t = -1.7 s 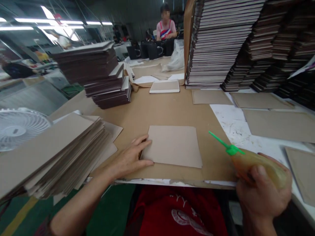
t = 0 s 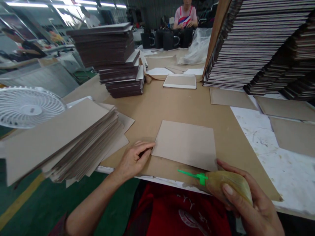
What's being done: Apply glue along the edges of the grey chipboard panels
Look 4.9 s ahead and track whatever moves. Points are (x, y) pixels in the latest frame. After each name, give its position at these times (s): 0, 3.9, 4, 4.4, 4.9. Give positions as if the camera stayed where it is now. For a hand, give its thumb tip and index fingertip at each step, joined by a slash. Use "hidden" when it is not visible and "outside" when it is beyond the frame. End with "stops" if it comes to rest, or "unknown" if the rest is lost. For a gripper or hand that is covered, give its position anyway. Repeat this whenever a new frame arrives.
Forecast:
glue bottle with green nozzle: (225, 186) hidden hidden (297, 119) outside
grey chipboard panel: (185, 144) (172, 62) (181, 68) (212, 85) (235, 100)
left hand: (150, 150)/(157, 145) (198, 81)/(193, 83) (209, 90)/(202, 94) (241, 123)/(238, 117) (192, 98)/(198, 92)

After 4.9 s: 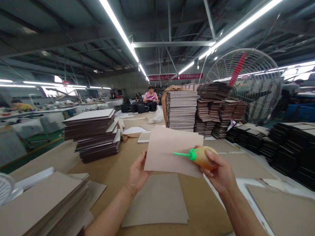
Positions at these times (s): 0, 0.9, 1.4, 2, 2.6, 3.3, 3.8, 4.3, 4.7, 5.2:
glue bottle with green nozzle: (204, 157) (196, 180) (209, 184) (209, 184) (209, 184) (190, 171) (189, 172) (188, 181) (201, 176) (204, 180)
grey chipboard panel: (173, 151) (160, 161) (153, 143) (156, 141) (159, 146) (176, 147) (176, 149) (162, 176) (153, 174) (146, 195)
left hand: (149, 155)/(153, 150) (146, 167)/(146, 160) (143, 151)/(142, 147) (144, 149)/(143, 142) (147, 153)/(146, 146) (162, 158)/(159, 149) (159, 154)/(158, 148) (148, 154)/(151, 153) (139, 173)/(141, 169) (134, 200)/(140, 202)
right hand: (206, 152)/(199, 147) (197, 174)/(192, 168) (211, 179)/(210, 180) (211, 179)/(209, 179) (212, 179)/(211, 181) (191, 164)/(187, 157) (190, 166)/(186, 158) (189, 177)/(179, 167) (200, 169)/(193, 163) (203, 175)/(197, 169)

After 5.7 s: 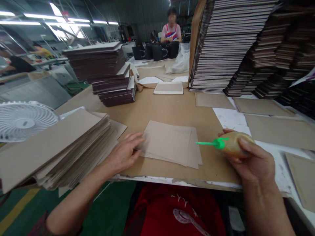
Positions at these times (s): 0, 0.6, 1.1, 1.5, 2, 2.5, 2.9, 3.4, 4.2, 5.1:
glue bottle with green nozzle: (236, 145) (224, 144) (213, 148) (193, 142) (193, 138) (197, 137) (199, 139) (204, 134) (197, 129) (228, 123)
grey chipboard panel: (167, 142) (167, 142) (167, 142) (165, 141) (162, 140) (164, 137) (164, 139) (157, 129) (166, 103) (155, 98)
left hand: (141, 151)/(147, 140) (139, 148)/(145, 145) (138, 149)/(144, 145) (138, 149)/(144, 145) (137, 149)/(144, 145) (137, 148)/(143, 134) (144, 141)/(145, 125) (137, 132)/(137, 129) (160, 125)/(153, 126) (151, 107)/(153, 107)
right hand: (238, 139)/(227, 130) (225, 140)/(218, 133) (212, 139)/(205, 132) (190, 136)/(190, 128) (190, 132)/(189, 127) (195, 131)/(193, 122) (198, 133)/(194, 123) (204, 128)/(200, 119) (198, 125)/(188, 113) (229, 117)/(220, 111)

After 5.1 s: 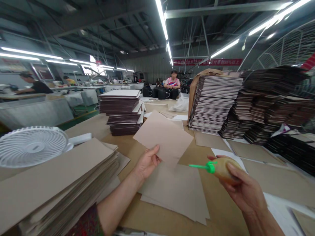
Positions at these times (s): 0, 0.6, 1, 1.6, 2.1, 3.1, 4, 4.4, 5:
glue bottle with green nozzle: (226, 170) (221, 156) (180, 138) (167, 142) (164, 148) (161, 156) (175, 146) (176, 147) (185, 139)
grey chipboard panel: (163, 138) (164, 138) (161, 139) (165, 139) (168, 140) (171, 142) (171, 144) (171, 144) (173, 147)
left hand: (160, 146)/(161, 146) (160, 146)/(158, 148) (162, 147)/(163, 149) (165, 149)/(168, 146) (167, 150)/(169, 150) (168, 151)/(170, 153) (169, 153)/(172, 149) (169, 153)/(172, 150) (171, 153)/(174, 152)
right hand: (226, 165)/(218, 157) (222, 150)/(221, 146) (174, 139)/(182, 128) (169, 144)/(166, 133) (167, 152)/(161, 140) (166, 158)/(159, 146) (180, 147)/(175, 134) (180, 149)/(176, 136) (187, 140)/(187, 127)

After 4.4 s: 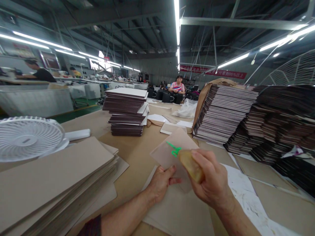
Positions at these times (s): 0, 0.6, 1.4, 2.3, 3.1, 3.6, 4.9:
glue bottle with green nozzle: (191, 165) (201, 156) (192, 163) (183, 173) (208, 155) (218, 160) (229, 165)
grey chipboard panel: (178, 155) (180, 158) (179, 157) (182, 156) (180, 160) (181, 161) (182, 163)
left hand: (177, 166)/(179, 162) (178, 167)/(181, 164) (178, 168)/(181, 164) (179, 169)/(181, 168) (179, 168)/(182, 167) (179, 169)/(182, 168) (181, 172)/(182, 175)
right hand: (194, 166)/(192, 151) (202, 157)/(207, 143) (191, 170)/(191, 154) (184, 176)/(183, 160) (205, 158)/(211, 144) (212, 159)/(218, 145) (223, 168)/(232, 154)

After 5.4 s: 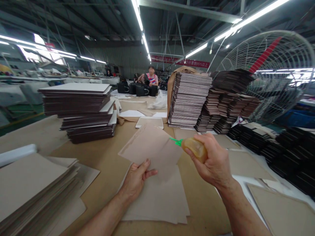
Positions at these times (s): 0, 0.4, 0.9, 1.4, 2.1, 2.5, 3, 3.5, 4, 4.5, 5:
glue bottle with green nozzle: (194, 149) (196, 151) (201, 155) (201, 155) (204, 158) (208, 159) (204, 163) (203, 165) (191, 183) (191, 178) (191, 174)
left hand: (151, 160)/(152, 164) (150, 160)/(150, 167) (151, 161)/(150, 168) (151, 161)/(149, 167) (149, 160)/(147, 166) (147, 158)/(144, 164) (145, 158)/(142, 163) (145, 157)/(144, 159) (144, 156)/(141, 160) (143, 156)/(140, 158) (143, 156)/(141, 156)
right hand: (188, 151)/(193, 139) (190, 153)/(195, 141) (194, 154)/(200, 142) (196, 158)/(202, 146) (198, 160)/(205, 148) (202, 160)/(210, 148) (197, 167)/(202, 154) (196, 170)/(200, 156) (190, 186)/(189, 170) (187, 186)/(187, 169) (187, 176)/(190, 161)

